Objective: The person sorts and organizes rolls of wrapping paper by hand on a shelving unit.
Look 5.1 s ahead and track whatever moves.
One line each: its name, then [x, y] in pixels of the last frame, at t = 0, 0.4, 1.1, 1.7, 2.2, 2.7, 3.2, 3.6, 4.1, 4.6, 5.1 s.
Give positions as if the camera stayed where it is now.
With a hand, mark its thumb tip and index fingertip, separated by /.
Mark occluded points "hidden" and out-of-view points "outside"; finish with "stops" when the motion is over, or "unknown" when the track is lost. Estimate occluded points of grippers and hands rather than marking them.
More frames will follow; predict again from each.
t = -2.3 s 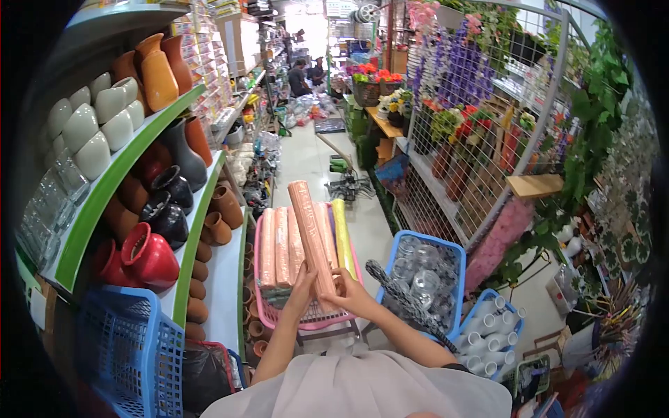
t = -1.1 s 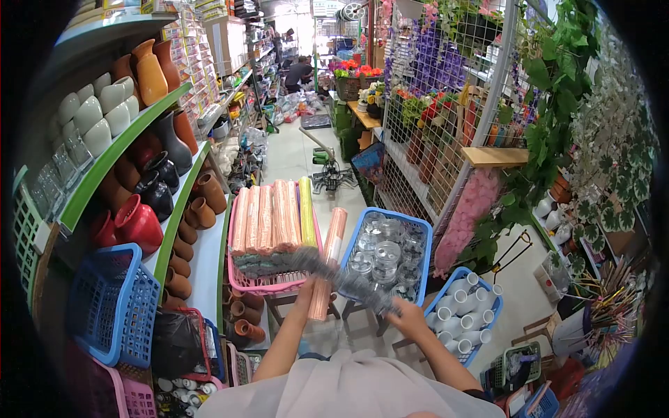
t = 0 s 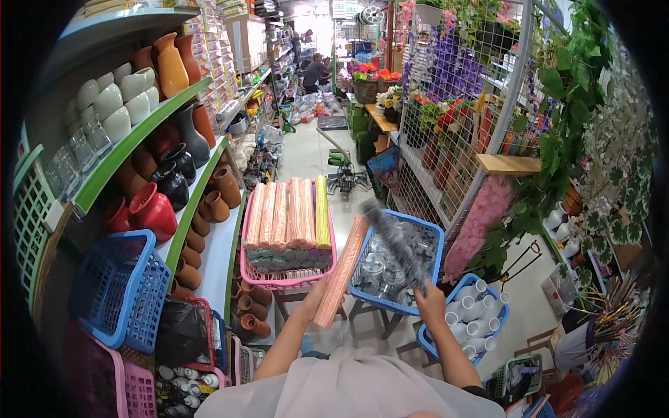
peach wrapping paper roll: [342, 272] [332, 274] [323, 273] [329, 274] [333, 278] [331, 289] [300, 286] [260, 284] [152, 365] hidden hidden
gray fluffy duster: [395, 245] [373, 258] [377, 246] [347, 279] [344, 294] [386, 240] [369, 264] [376, 270] stops
left hand: [329, 275]/[345, 287] [319, 281]/[337, 288] [312, 281]/[323, 279] [314, 276]/[331, 281] [316, 283]/[325, 277] [319, 296]/[322, 285] [287, 295]/[290, 284] [259, 302]/[252, 287] [179, 374]/[158, 356] unknown
right hand: [410, 294]/[418, 289] [401, 297]/[407, 288] [394, 293]/[403, 285] [394, 306]/[401, 298] [392, 311]/[395, 298] [396, 284]/[405, 281] [389, 288]/[391, 275] [313, 287]/[314, 284] [199, 382]/[189, 362] outside unknown

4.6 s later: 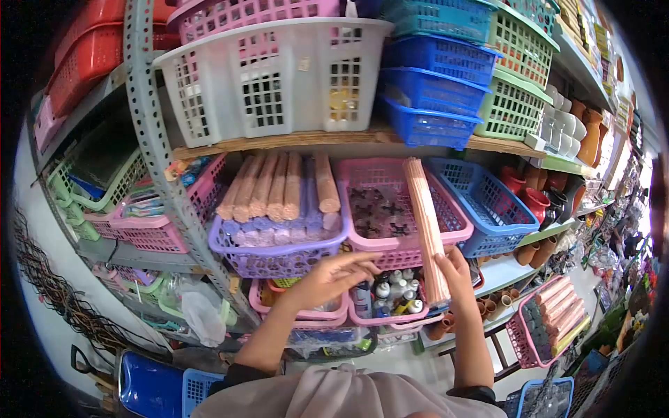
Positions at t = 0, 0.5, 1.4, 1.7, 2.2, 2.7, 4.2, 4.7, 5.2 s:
peach wrapping paper roll: [426, 230] [333, 187] [313, 180] [318, 181] [317, 181] [318, 180] [349, 181] hidden hidden
left hand: [364, 277]/[378, 256] [295, 220]/[291, 194] [296, 222]/[288, 201] [297, 222]/[289, 200] [298, 224]/[288, 201] [298, 226]/[298, 203] [460, 270]/[471, 259] [536, 333]/[542, 330] [553, 326]/[555, 326]
right hand: [436, 256]/[435, 253] [342, 178]/[351, 181] [300, 189]/[297, 169] [306, 174]/[316, 165] [304, 195]/[310, 189] [300, 167]/[306, 155] [476, 285]/[472, 276] [550, 344]/[546, 341] [561, 341]/[558, 342]

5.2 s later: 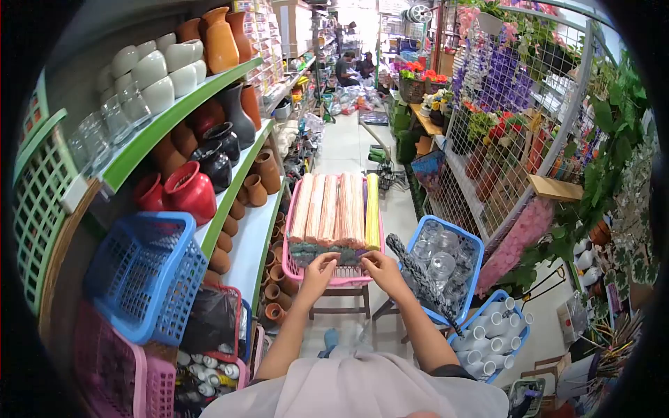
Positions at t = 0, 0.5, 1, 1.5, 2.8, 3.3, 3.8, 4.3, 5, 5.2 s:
peach wrapping paper roll: [346, 209] [344, 202] [355, 199] [382, 222] [389, 287] [385, 285] [381, 286] [374, 288] [375, 290] [379, 282]
gray fluffy duster: [420, 277] [420, 277] [420, 277] [413, 268] [402, 263] [387, 289] [389, 295] [412, 258] [411, 257] [378, 315]
left hand: [335, 261]/[337, 255] [335, 217]/[334, 212] [351, 204]/[361, 208] [376, 231]/[385, 240] [376, 293]/[391, 299] [370, 294]/[384, 300] [363, 295]/[379, 300] [361, 293]/[375, 292] [364, 294]/[381, 300] [360, 295]/[378, 300]
right hand: [363, 260]/[362, 259] [339, 227]/[350, 210] [355, 226]/[365, 208] [436, 282]/[442, 283] [438, 311]/[445, 301] [436, 326]/[442, 314] [438, 322]/[443, 312] [439, 315]/[447, 307] [441, 313]/[448, 302] [436, 326]/[440, 315]

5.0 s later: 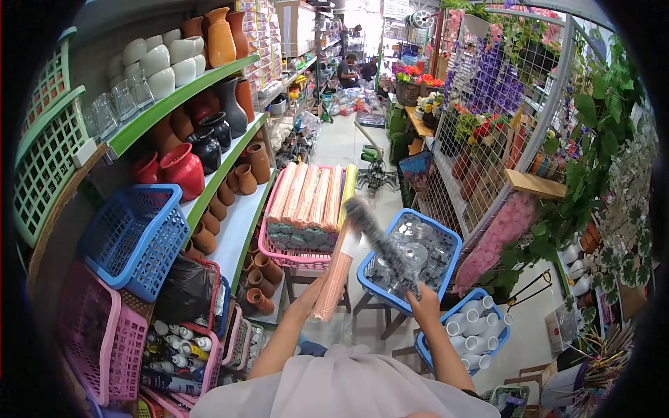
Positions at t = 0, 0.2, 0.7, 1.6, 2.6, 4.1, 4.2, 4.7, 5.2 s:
peach wrapping paper roll: [337, 266] [342, 260] [337, 262] [331, 253] [321, 204] [364, 239] [368, 246] [356, 265] [315, 276]
gray fluffy duster: [382, 243] [346, 299] [378, 246] [334, 298] [336, 196] [393, 224] [381, 241] [348, 288] [390, 247]
left hand: [325, 269]/[343, 278] [322, 271]/[341, 279] [322, 271]/[341, 278] [314, 264]/[336, 275] [305, 211]/[319, 218] [350, 240]/[359, 234] [354, 248]/[363, 241] [344, 268]/[350, 256] [303, 280]/[309, 270]
right hand: [404, 297]/[412, 287] [398, 311]/[403, 300] [401, 297]/[410, 287] [390, 311]/[393, 298] [371, 241]/[377, 234] [410, 273]/[419, 268] [411, 284]/[420, 278] [397, 312]/[405, 297] [405, 280]/[414, 269]

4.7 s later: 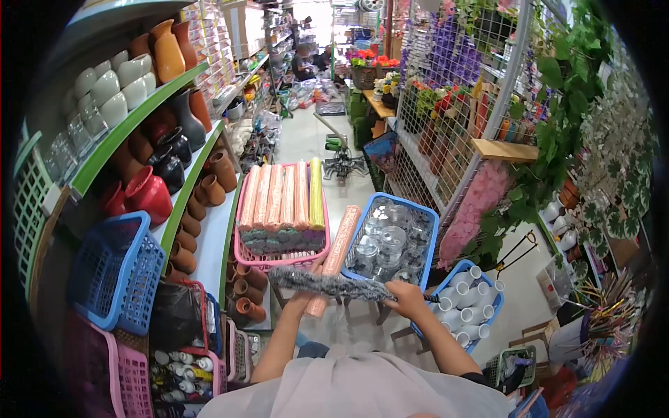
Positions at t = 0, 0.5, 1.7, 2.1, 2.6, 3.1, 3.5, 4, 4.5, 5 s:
peach wrapping paper roll: [334, 259] [296, 277] outside hidden hidden hidden hidden hidden hidden hidden
gray fluffy duster: [330, 284] [366, 236] [378, 253] stops
left hand: [322, 266]/[326, 252] [284, 285]/[288, 273] outside unknown
right hand: [385, 299]/[389, 283] [387, 265]/[394, 252] [143, 409]/[135, 391] unknown

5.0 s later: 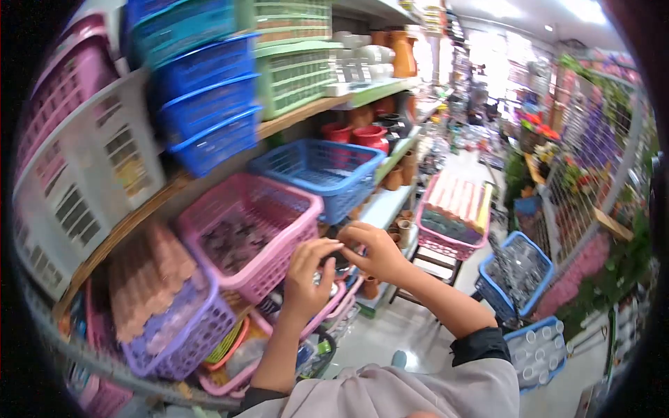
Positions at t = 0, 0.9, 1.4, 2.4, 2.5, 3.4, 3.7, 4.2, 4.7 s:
peach wrapping paper roll: [476, 203] [476, 203] [476, 203] [472, 196] [476, 195] [488, 212] [487, 219] [479, 232] [477, 230]
gray fluffy duster: [506, 274] [506, 274] [506, 274] [506, 274] [506, 274] [500, 266] [500, 266] [509, 244] [458, 264]
left hand: [331, 260]/[337, 246] [453, 216]/[455, 213] [459, 203]/[460, 198] [465, 202]/[465, 199] [469, 201]/[469, 198] [480, 207]/[492, 220] [481, 215]/[492, 224] [474, 225]/[484, 239] [472, 227]/[481, 237]
right hand: [345, 251]/[343, 241] [474, 226]/[475, 227] [476, 208]/[480, 207] [472, 201]/[476, 205] [476, 200]/[479, 204] [506, 292]/[518, 291] [509, 290]/[516, 289] [516, 277]/[517, 281] [499, 277]/[505, 271]

